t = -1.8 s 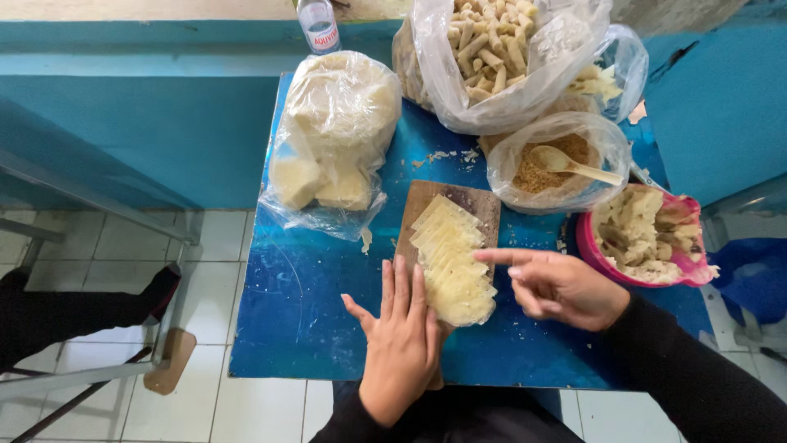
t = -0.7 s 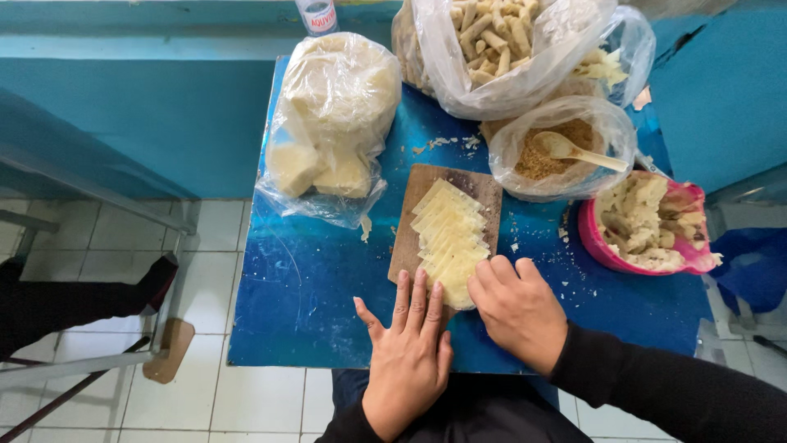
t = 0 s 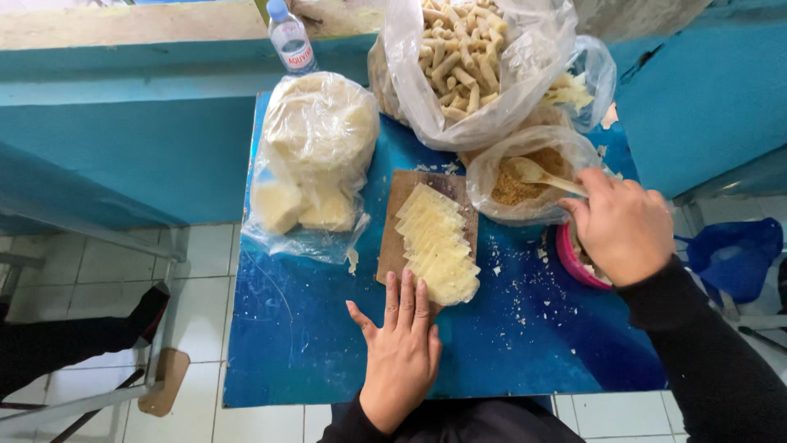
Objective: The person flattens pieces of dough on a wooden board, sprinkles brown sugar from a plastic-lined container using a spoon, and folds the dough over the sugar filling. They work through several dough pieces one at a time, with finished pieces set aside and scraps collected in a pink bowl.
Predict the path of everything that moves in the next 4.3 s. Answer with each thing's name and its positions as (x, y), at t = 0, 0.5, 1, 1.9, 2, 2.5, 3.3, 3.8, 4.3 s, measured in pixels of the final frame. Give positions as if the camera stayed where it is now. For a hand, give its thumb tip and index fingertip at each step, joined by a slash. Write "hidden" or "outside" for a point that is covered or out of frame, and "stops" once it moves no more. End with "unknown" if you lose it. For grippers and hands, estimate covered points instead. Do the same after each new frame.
cream plastic spoon: (548, 180) (541, 163) (576, 171) (518, 253) (505, 269) (475, 300) (555, 178) stops
thin square dough wrapper: (450, 282) (450, 282) (450, 282) (450, 282) (450, 282) (450, 282) (461, 301) stops
left hand: (433, 327)/(418, 281) (436, 334)/(415, 285) (432, 300)/(417, 290) (434, 298)/(419, 292) (431, 297)/(416, 291) (432, 299)/(421, 296) (445, 293)/(450, 275) (444, 308)/(456, 283) (459, 317)/(448, 296)
right hand: (560, 199)/(581, 179) (547, 171)/(543, 160) (587, 164)/(579, 163) (548, 242)/(532, 242) (529, 262)/(514, 261) (513, 336)/(480, 312) (479, 299)/(492, 294) (474, 300)/(466, 289) (471, 306)/(464, 291)

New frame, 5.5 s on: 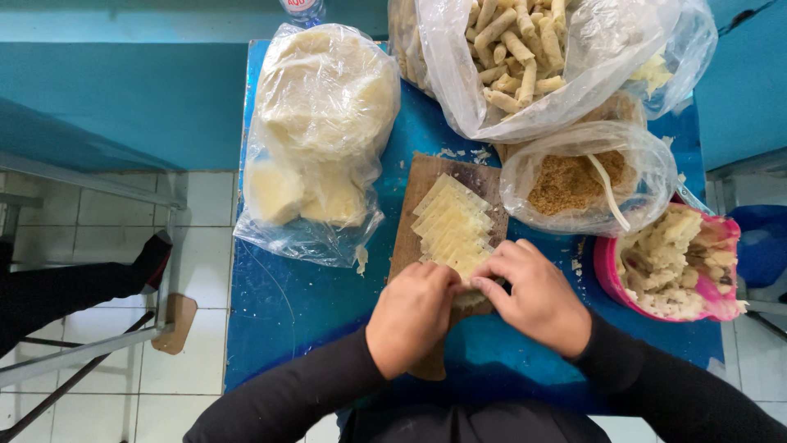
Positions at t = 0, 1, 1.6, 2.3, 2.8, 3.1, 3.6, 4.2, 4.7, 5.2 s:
cream plastic spoon: (605, 181) (605, 181) (605, 181) (605, 181) (621, 176) (625, 162) (618, 171) (506, 269) (584, 214) (586, 199)
thin square dough wrapper: (466, 287) (462, 273) (458, 256) hidden hidden hidden hidden hidden hidden hidden
left hand: (455, 289)/(453, 286) (449, 296)/(450, 282) (448, 281)/(443, 266) (447, 280)/(437, 274) (445, 287)/(430, 281) (446, 287)/(434, 284) (445, 288)/(436, 285) (445, 289)/(443, 271) (454, 289)/(457, 269) (460, 295)/(469, 267)
right hand: (478, 284)/(480, 278) (476, 282)/(471, 270) (472, 267)/(464, 244) (604, 134)/(658, 95) (614, 190)/(629, 166) (643, 149)/(637, 149) (667, 157)/(648, 160) (536, 279)/(525, 269) (595, 241)/(593, 229) (492, 285)/(505, 276)

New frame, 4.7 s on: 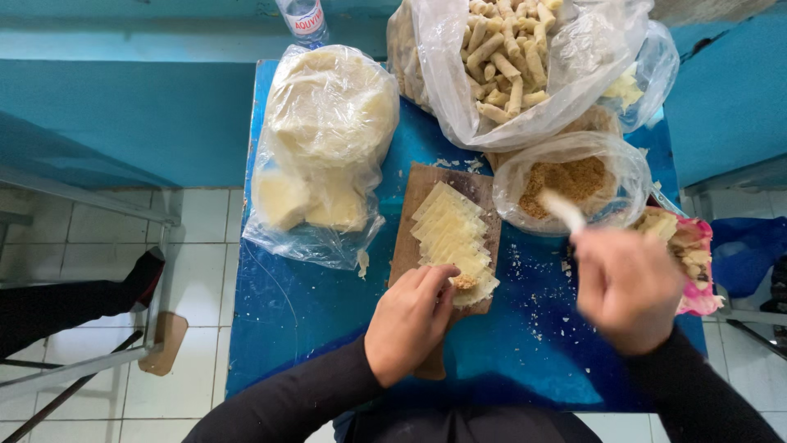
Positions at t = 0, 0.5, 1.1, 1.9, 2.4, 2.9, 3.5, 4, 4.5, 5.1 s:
thin square dough wrapper: (469, 284) (473, 287) (473, 291) (468, 283) (464, 287) (464, 282) (458, 276) (459, 272) (457, 266) (451, 255)
left hand: (451, 291)/(454, 272) (456, 298)/(465, 270) (456, 308)/(464, 290) (461, 293)/(458, 288) (452, 282)/(451, 279) (457, 284)/(450, 281) (447, 292)/(451, 277) (442, 277)/(452, 275) (434, 280)/(445, 268) (432, 275)/(444, 245)
right hand: (582, 242)/(580, 231) (487, 289)/(499, 280) (492, 292)/(484, 274) (482, 287)/(479, 272) (478, 309)/(480, 293) (473, 280)/(479, 278) (471, 294)/(465, 275) (473, 275)/(468, 266) (470, 271)/(464, 260) (478, 275)/(458, 251)

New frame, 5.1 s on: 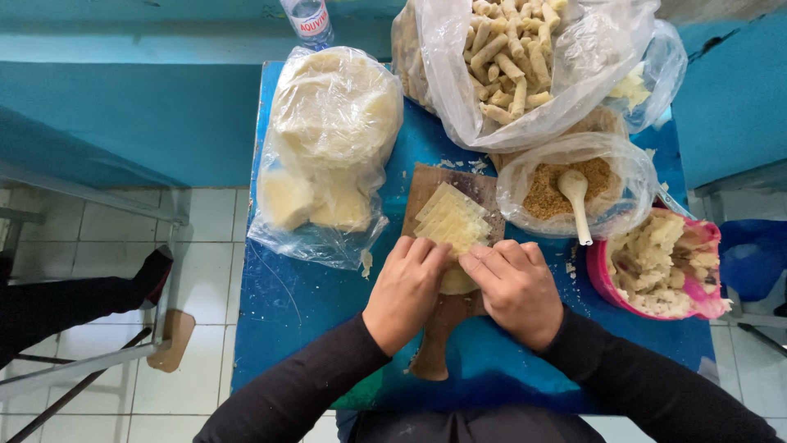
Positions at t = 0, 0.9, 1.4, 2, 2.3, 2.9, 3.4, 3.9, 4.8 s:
cream plastic spoon: (578, 204) (578, 204) (581, 179) (596, 171) (607, 174) (497, 255) (490, 283) (578, 192) (582, 200)
thin square dough wrapper: (455, 256) (519, 165) hidden hidden hidden hidden hidden hidden hidden
left hand: (436, 275)/(448, 246) (484, 189)/(490, 174) (453, 181)/(458, 167) (434, 280)/(421, 271) (435, 279)/(424, 271) (434, 278)/(423, 273) (438, 274)/(439, 258) (452, 272)/(460, 253) (458, 285)/(467, 263)
right hand: (482, 276)/(462, 252) (568, 246)/(564, 206) (569, 197)/(572, 174) (612, 157)/(606, 155) (646, 158)/(632, 161) (519, 262)/(513, 252) (529, 307)/(508, 293) (563, 236)/(578, 200) (487, 281)/(496, 260)

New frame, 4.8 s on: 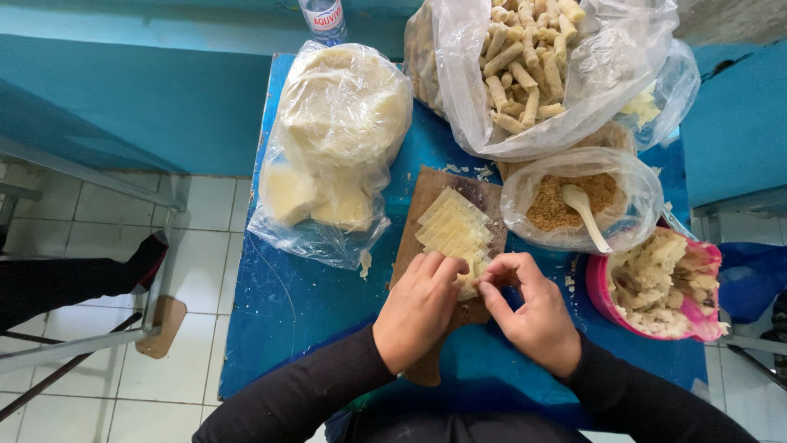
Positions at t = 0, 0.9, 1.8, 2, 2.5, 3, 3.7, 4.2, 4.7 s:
thin square dough wrapper: (469, 281) (466, 281) (459, 272) (459, 269) (460, 264) (454, 254) (522, 226) hidden hidden
left hand: (455, 291)/(465, 270) (450, 288)/(456, 280) (444, 280)/(449, 272) (440, 271)/(444, 268) (436, 277)/(446, 267) (435, 268)/(444, 256) (453, 258)/(430, 205) (467, 299)/(434, 206) (466, 302)/(438, 212)
right hand: (484, 289)/(494, 268) (476, 290)/(479, 278) (469, 275)/(467, 267) (471, 271)/(474, 263) (473, 269)/(468, 258) (476, 267)/(461, 250) (524, 228)/(537, 221) (557, 227)/(586, 196) (585, 208)/(583, 189)

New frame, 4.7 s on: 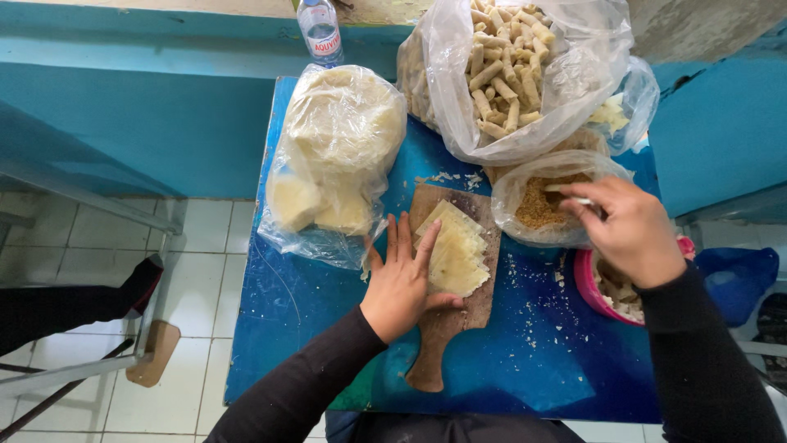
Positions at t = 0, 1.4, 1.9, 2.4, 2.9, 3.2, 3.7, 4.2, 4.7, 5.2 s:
cream plastic spoon: (575, 201) (594, 204) (486, 270) (474, 287) (595, 213) (582, 216) stops
left hand: (463, 305)/(432, 218) (438, 291)/(425, 282) (436, 294)/(422, 285) (434, 294)/(420, 283) (444, 288)/(438, 283) (454, 285)/(456, 270) (454, 292)/(457, 274) (453, 290)/(457, 274) (445, 303)/(452, 286) (445, 281)/(442, 274)
right hand: (569, 209)/(566, 192) (632, 195)/(614, 196) (508, 283)/(503, 272) (503, 321)/(484, 300) (587, 224)/(592, 207) (495, 283)/(498, 273) (483, 289)/(488, 275) (476, 296)/(477, 283) (476, 301)/(466, 283) (466, 279)/(476, 275)

